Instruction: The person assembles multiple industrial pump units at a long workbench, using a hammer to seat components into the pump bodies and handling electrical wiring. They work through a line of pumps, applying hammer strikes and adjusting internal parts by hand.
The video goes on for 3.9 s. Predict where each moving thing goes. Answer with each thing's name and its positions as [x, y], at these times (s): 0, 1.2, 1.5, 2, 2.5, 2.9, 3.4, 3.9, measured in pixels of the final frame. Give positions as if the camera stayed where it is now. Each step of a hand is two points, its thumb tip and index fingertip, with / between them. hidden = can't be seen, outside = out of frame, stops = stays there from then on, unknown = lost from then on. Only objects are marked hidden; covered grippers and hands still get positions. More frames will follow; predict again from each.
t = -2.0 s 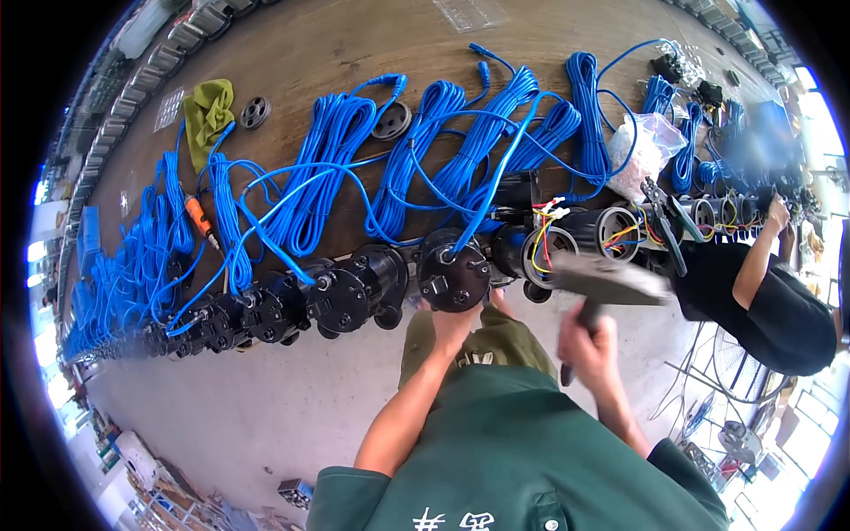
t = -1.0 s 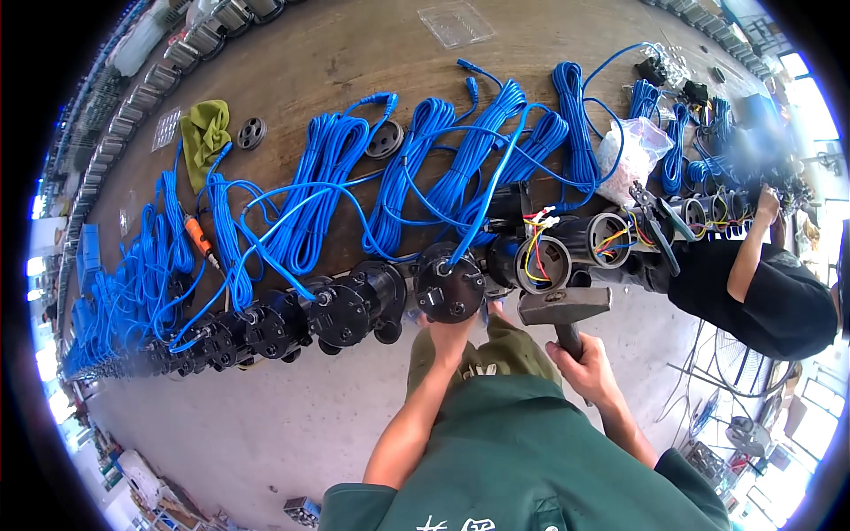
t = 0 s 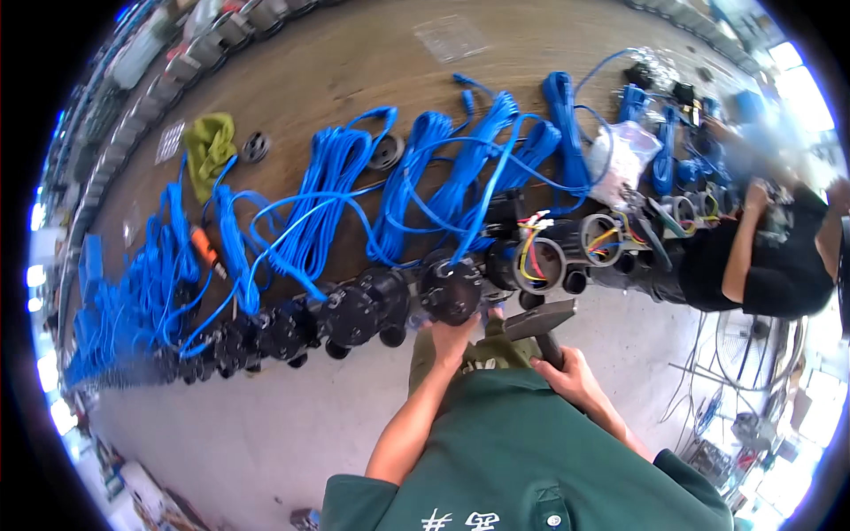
steel hammer with dark handle: [545, 335] [673, 221] [695, 225] stops
green-handled crimping pliers: [651, 226] [578, 80] [603, 75] stops
black pump cap with blue cord: [505, 212] hidden hidden [497, 198] [550, 198] [550, 208] [549, 225] [549, 231]
left hand: [472, 317]/[461, 320] [657, 122]/[642, 78] [589, 153]/[572, 144] [485, 182]/[464, 181] [536, 210]/[536, 174] [543, 239]/[530, 210] [537, 245]/[511, 240] [551, 261]/[516, 232]
right hand: [534, 362]/[548, 371] [673, 245]/[683, 236] [683, 256]/[701, 244] [601, 215]/[602, 205] [570, 143]/[543, 173] [543, 176]/[529, 184] [538, 183]/[527, 187] [545, 185]/[537, 187]

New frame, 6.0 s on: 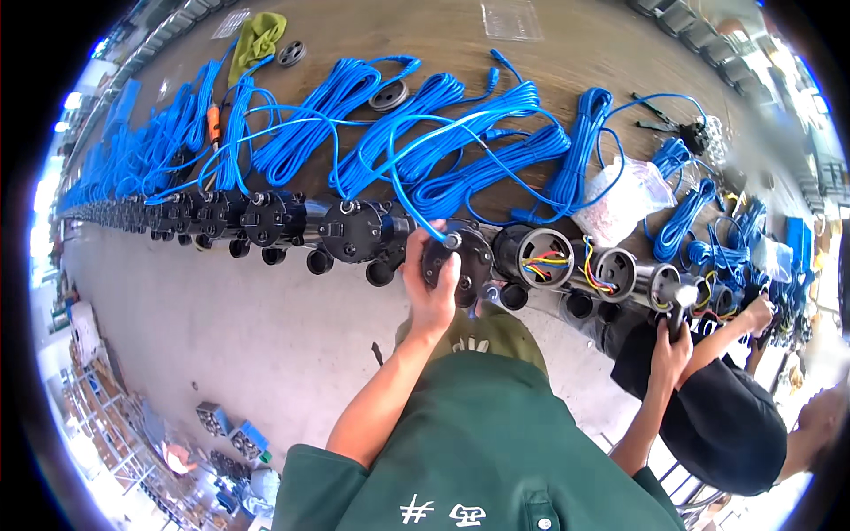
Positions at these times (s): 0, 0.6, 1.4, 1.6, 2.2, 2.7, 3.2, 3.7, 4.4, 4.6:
steel hammer with dark handle: [680, 309] [552, 290] [483, 270] [514, 246] [608, 282] [532, 270] [526, 273] [460, 256] [543, 311] [534, 318]
black pump cap with blue cord: [456, 262] [460, 258] [470, 248] [465, 244] [469, 249] [468, 246] [471, 245] [465, 244] [456, 259] [454, 265]
left hand: [453, 256]/[437, 229] [459, 257]/[444, 230] [500, 272]/[452, 220] [496, 272]/[453, 220] [492, 283]/[460, 217] [488, 274]/[464, 212] [482, 274]/[460, 211] [480, 277]/[463, 214] [456, 299]/[423, 251] [468, 298]/[459, 282]
right hand: [663, 315]/[668, 317] [531, 312]/[537, 282] [479, 301]/[501, 289] [507, 296]/[530, 296] [543, 299]/[550, 288] [490, 308]/[503, 282] [521, 297]/[536, 298] [460, 295]/[486, 296] [531, 341]/[536, 351] [531, 340]/[526, 361]

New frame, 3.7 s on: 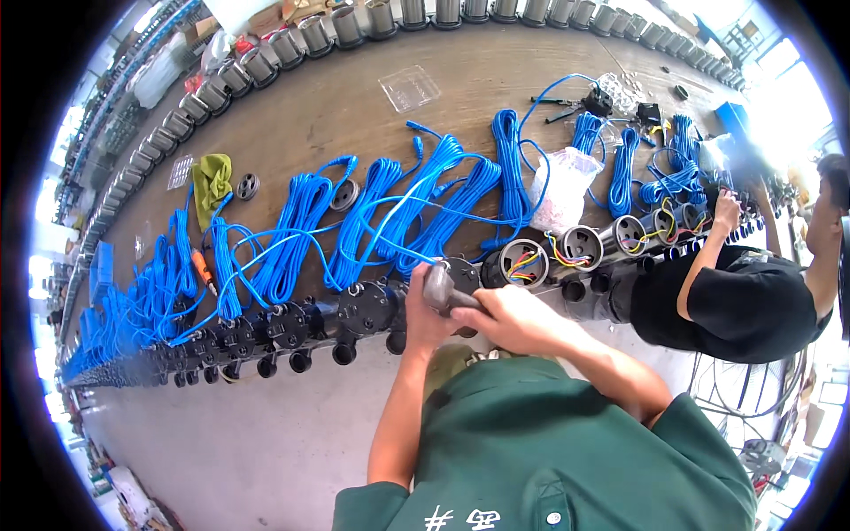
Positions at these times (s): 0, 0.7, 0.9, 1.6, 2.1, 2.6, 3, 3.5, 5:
steel hammer with dark handle: [450, 293] [534, 304] [533, 314] [580, 283] [513, 318] [552, 324] [518, 405] [513, 360] [534, 350]
black pump cap with blue cord: [452, 285] [451, 303] [454, 312] [450, 313] [445, 315] [451, 309] stops
left hand: [475, 305]/[439, 264] [467, 334]/[423, 308] [477, 333]/[464, 324] [475, 326]/[467, 319] [470, 326]/[464, 322] [474, 331]/[463, 318] [476, 327]/[462, 310] [481, 329]/[466, 320] [474, 337]/[461, 314]
right hand: [462, 318]/[484, 313] [535, 329]/[545, 337] [538, 332]/[545, 352] [553, 304]/[552, 325] [521, 334]/[526, 354] [538, 343]/[548, 349] [507, 378]/[515, 365] [526, 367]/[530, 357] [526, 362]/[533, 359]

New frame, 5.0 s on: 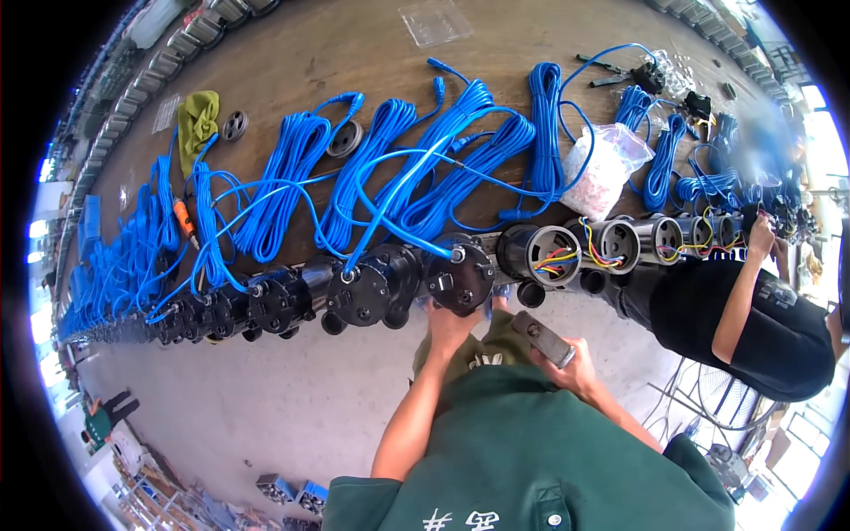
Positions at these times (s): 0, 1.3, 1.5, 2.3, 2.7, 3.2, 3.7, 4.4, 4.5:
steel hammer with dark handle: [545, 344] [547, 348] [553, 315] [570, 302] [537, 335] [531, 353] [545, 319] [532, 266] [559, 272]
black pump cap with blue cord: [460, 277] [462, 278] [460, 278] [458, 273] [459, 274] [459, 278] [458, 279] [466, 272] [476, 264]
left hand: [479, 312]/[468, 285] [486, 324]/[470, 312] [488, 305]/[473, 287] [461, 327]/[431, 304] [479, 313]/[461, 294] [481, 305]/[469, 283] [480, 308]/[468, 286] [485, 305]/[479, 300] [486, 303]/[481, 296]
right hand: [535, 356]/[542, 353] [546, 357]/[553, 352] [547, 339]/[555, 349] [560, 332]/[567, 334] [546, 355]/[547, 340] [536, 354]/[548, 346] [537, 338]/[545, 336] [538, 295]/[553, 302] [548, 308]/[549, 315]

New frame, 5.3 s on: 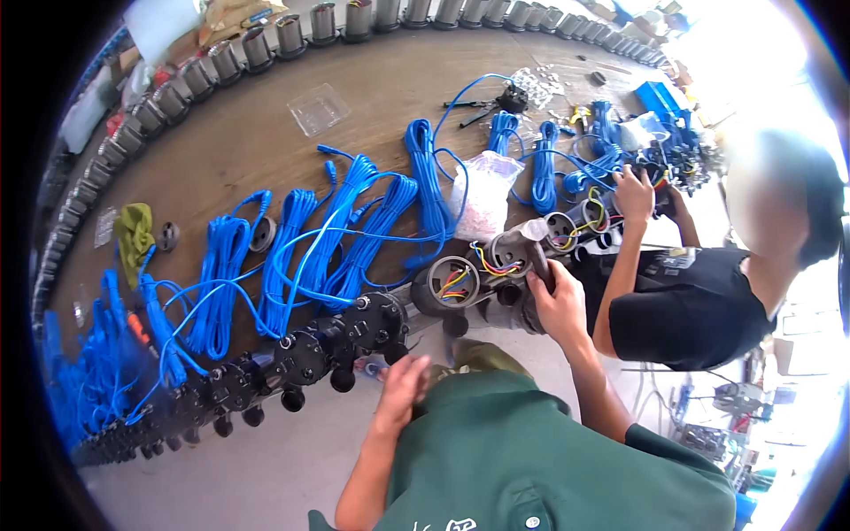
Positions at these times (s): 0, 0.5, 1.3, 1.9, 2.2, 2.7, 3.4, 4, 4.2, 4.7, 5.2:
steel hammer with dark handle: [538, 252] [515, 366] [626, 389] [682, 313] [700, 261] [713, 176] [725, 193] [705, 159] stops
black pump cap with blue cord and loose wires: hidden hidden hidden hidden hidden hidden [732, 152] [713, 149] [721, 147] stops
left hand: [426, 355]/[426, 361] [502, 390]/[488, 385] [493, 394]/[482, 390] [592, 291]/[585, 295] [665, 236]/[661, 238] [692, 161]/[688, 159] [726, 177]/[725, 176] [704, 146]/[701, 146] [711, 142]/[710, 142] stops
right hand: [531, 277]/[538, 270] [530, 379]/[527, 376] [625, 392]/[623, 401] [684, 317]/[680, 327] [702, 267]/[701, 275] [713, 186]/[711, 187] [722, 196]/[720, 200] [702, 162]/[702, 162] [706, 150]/[704, 150] [711, 160]/[710, 157] [709, 142]/[704, 146]

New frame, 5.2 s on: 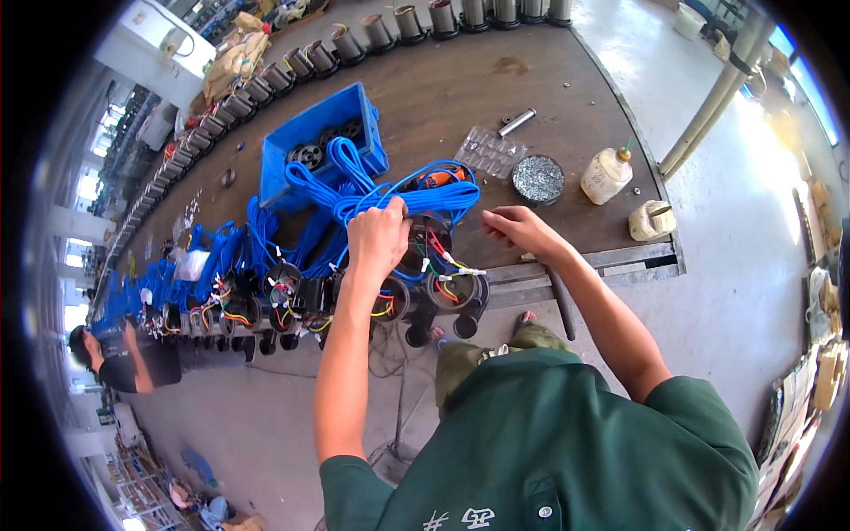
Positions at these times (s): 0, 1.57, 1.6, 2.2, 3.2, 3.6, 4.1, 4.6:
black pump cap with blue cord and loose wires: [422, 243] [482, 237] [483, 239] [485, 247] [482, 262] [475, 264] [464, 267] [464, 280]
left hand: [406, 218]/[401, 213] [455, 273]/[466, 255] [447, 272]/[463, 259] [477, 279]/[456, 258] [479, 287]/[457, 269] [481, 291]/[455, 266] [484, 298]/[442, 262] [477, 300]/[450, 267]
right hand: [484, 215]/[485, 229] [482, 200]/[474, 204] [481, 203]/[475, 207] [489, 205]/[483, 213] [498, 208]/[495, 215] [484, 213]/[483, 221] [475, 217]/[475, 223] [476, 231]/[474, 236]

